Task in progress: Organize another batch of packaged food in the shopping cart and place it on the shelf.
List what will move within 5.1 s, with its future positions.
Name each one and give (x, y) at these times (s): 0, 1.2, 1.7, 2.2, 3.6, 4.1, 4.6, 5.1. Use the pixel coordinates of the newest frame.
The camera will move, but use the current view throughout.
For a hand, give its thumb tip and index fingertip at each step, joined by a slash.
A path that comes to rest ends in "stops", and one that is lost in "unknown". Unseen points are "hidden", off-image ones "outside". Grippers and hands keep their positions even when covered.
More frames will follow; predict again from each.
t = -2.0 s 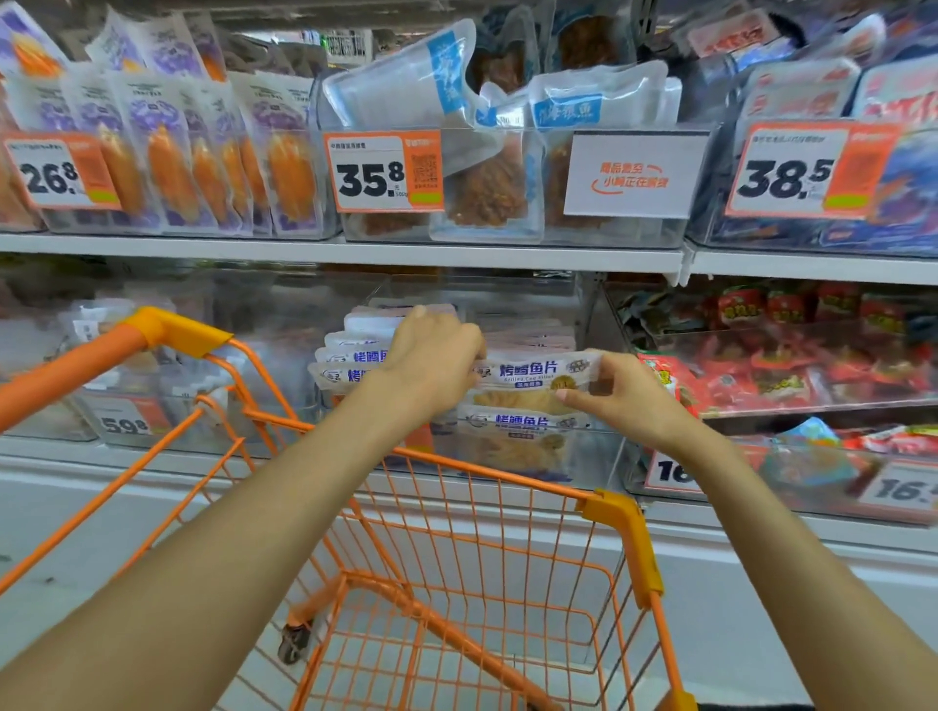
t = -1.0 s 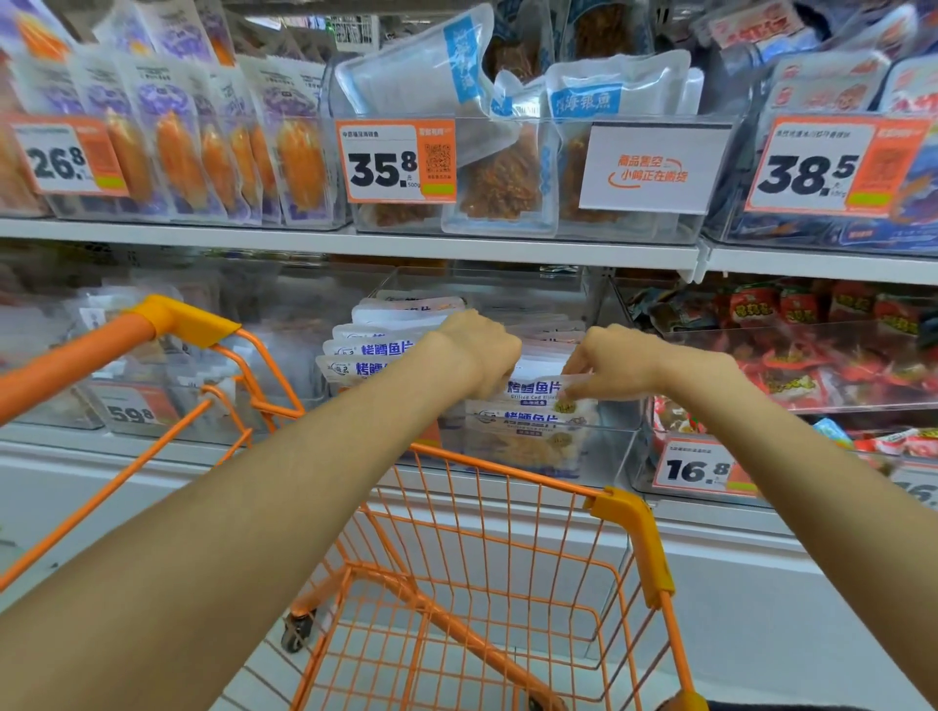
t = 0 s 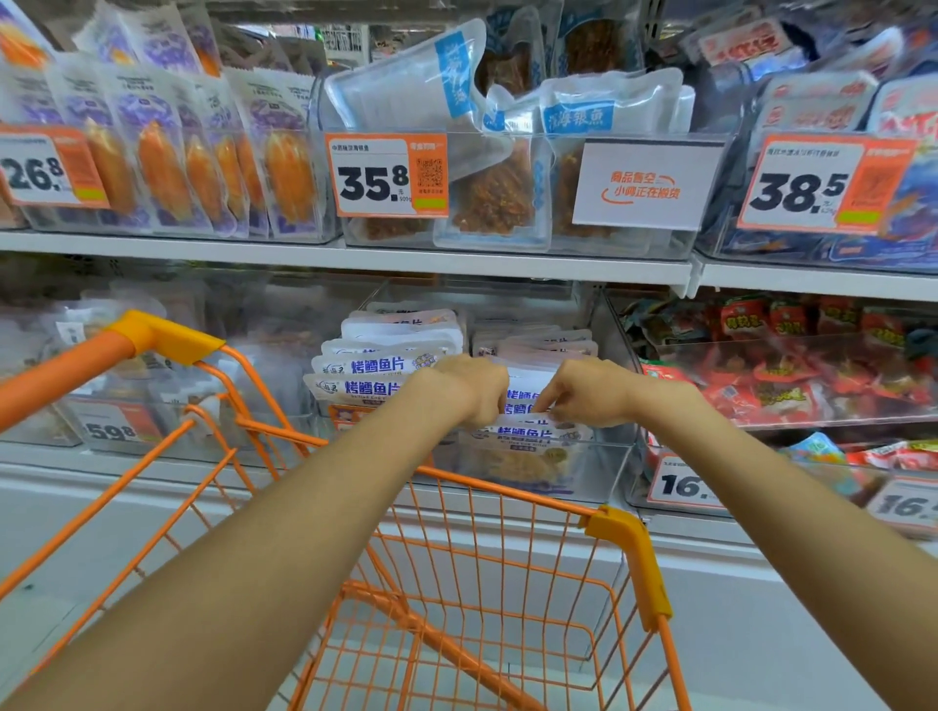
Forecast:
left hand: (484, 397)/(503, 400) (512, 397)/(514, 374) (515, 361)/(524, 342) (537, 355)/(530, 361) (527, 355)/(528, 336) (536, 356)/(537, 336) (521, 348)/(511, 327) (517, 372)/(504, 336)
right hand: (552, 412)/(528, 409) (569, 406)/(565, 367) unknown

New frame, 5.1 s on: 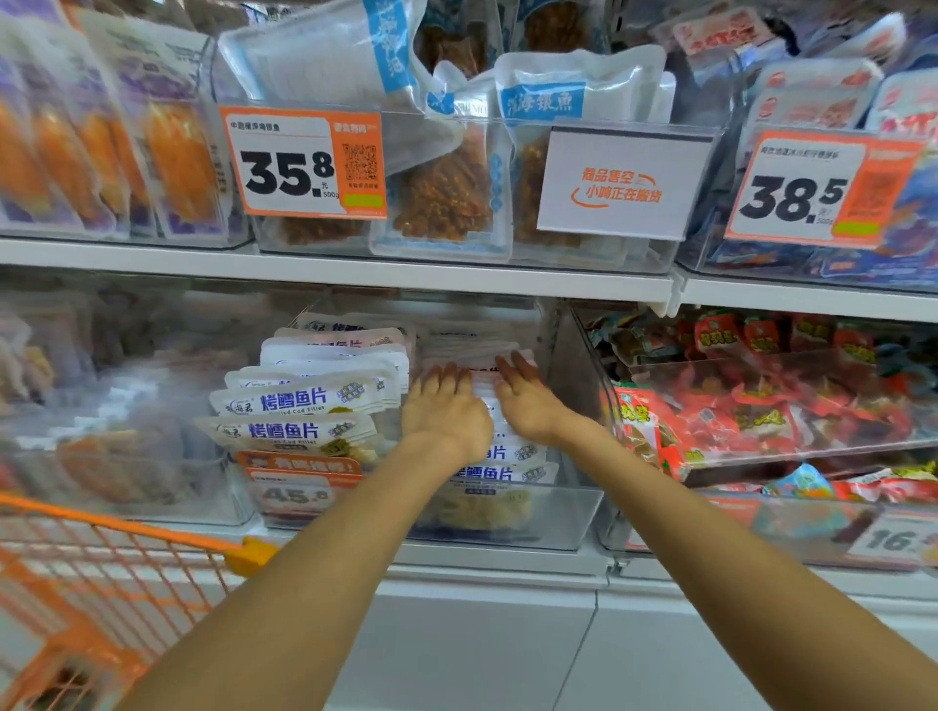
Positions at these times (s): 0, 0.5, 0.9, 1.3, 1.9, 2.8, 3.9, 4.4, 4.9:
left hand: (475, 398)/(460, 357) (493, 442)/(465, 396) (468, 446)/(457, 410) (485, 377)/(469, 349) (462, 386)/(460, 379) (303, 422)/(250, 327) (307, 323)/(309, 318) (285, 330)/(290, 319) (282, 452)/(258, 338)
right hand: (499, 378)/(503, 355) (501, 440)/(493, 379) (494, 451)/(497, 400) (522, 359)/(507, 368) (503, 365)/(493, 377) (302, 438)/(306, 324) (362, 340)/(380, 315) (361, 348)/(378, 321) (321, 464)/(341, 334)

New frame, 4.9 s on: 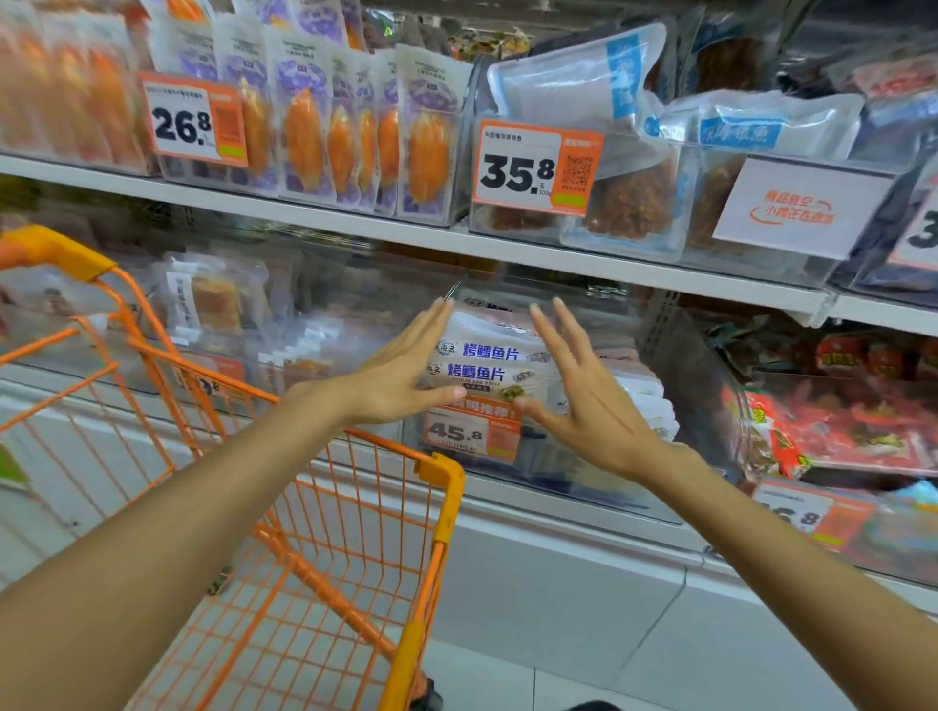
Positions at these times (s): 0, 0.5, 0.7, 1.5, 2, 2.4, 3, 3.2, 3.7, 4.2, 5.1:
left hand: (465, 393)/(452, 302) (481, 375)/(483, 326) (479, 378)/(479, 321) (278, 383)/(288, 363) (286, 349)/(309, 317) (289, 351)/(317, 325) (294, 352)/(329, 329) (294, 341)/(335, 305) (278, 342)/(315, 325) (286, 337)/(326, 325) (188, 301)/(189, 248)
right hand: (506, 403)/(533, 304) (528, 400)/(522, 345) (523, 403)/(517, 348) (349, 361)/(340, 332) (322, 365)/(358, 322) (326, 367)/(363, 324) (331, 359)/(393, 333) (378, 313)/(381, 324) (337, 351)/(350, 316) (339, 368)/(348, 331) (321, 257)/(328, 275)

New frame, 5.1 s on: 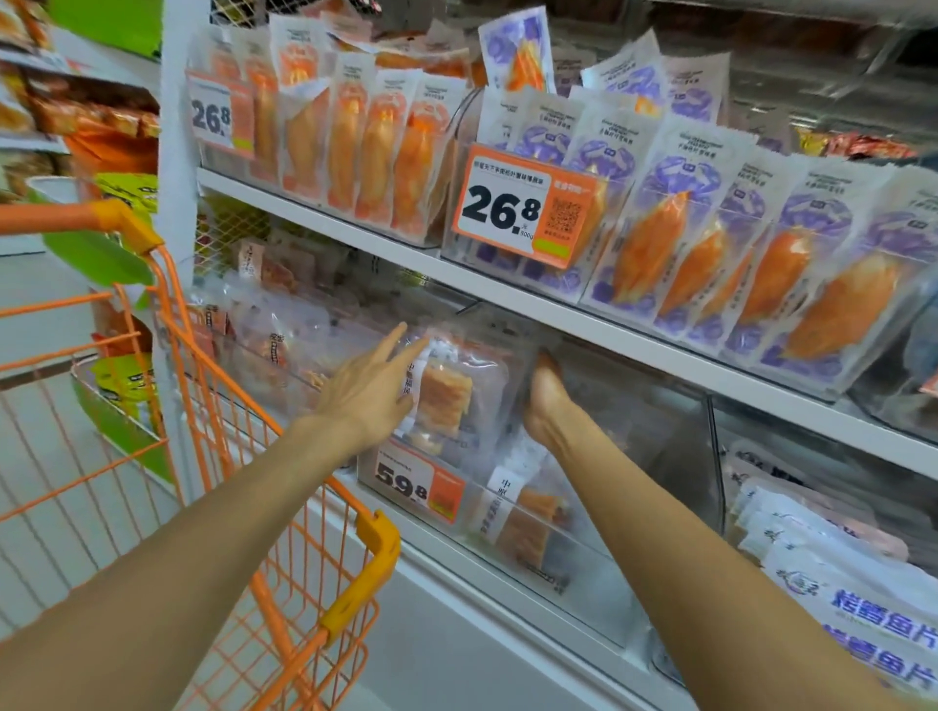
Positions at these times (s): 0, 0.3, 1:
right hand: (538, 345)/(528, 358) (538, 336)/(521, 355) (479, 415)/(480, 348)

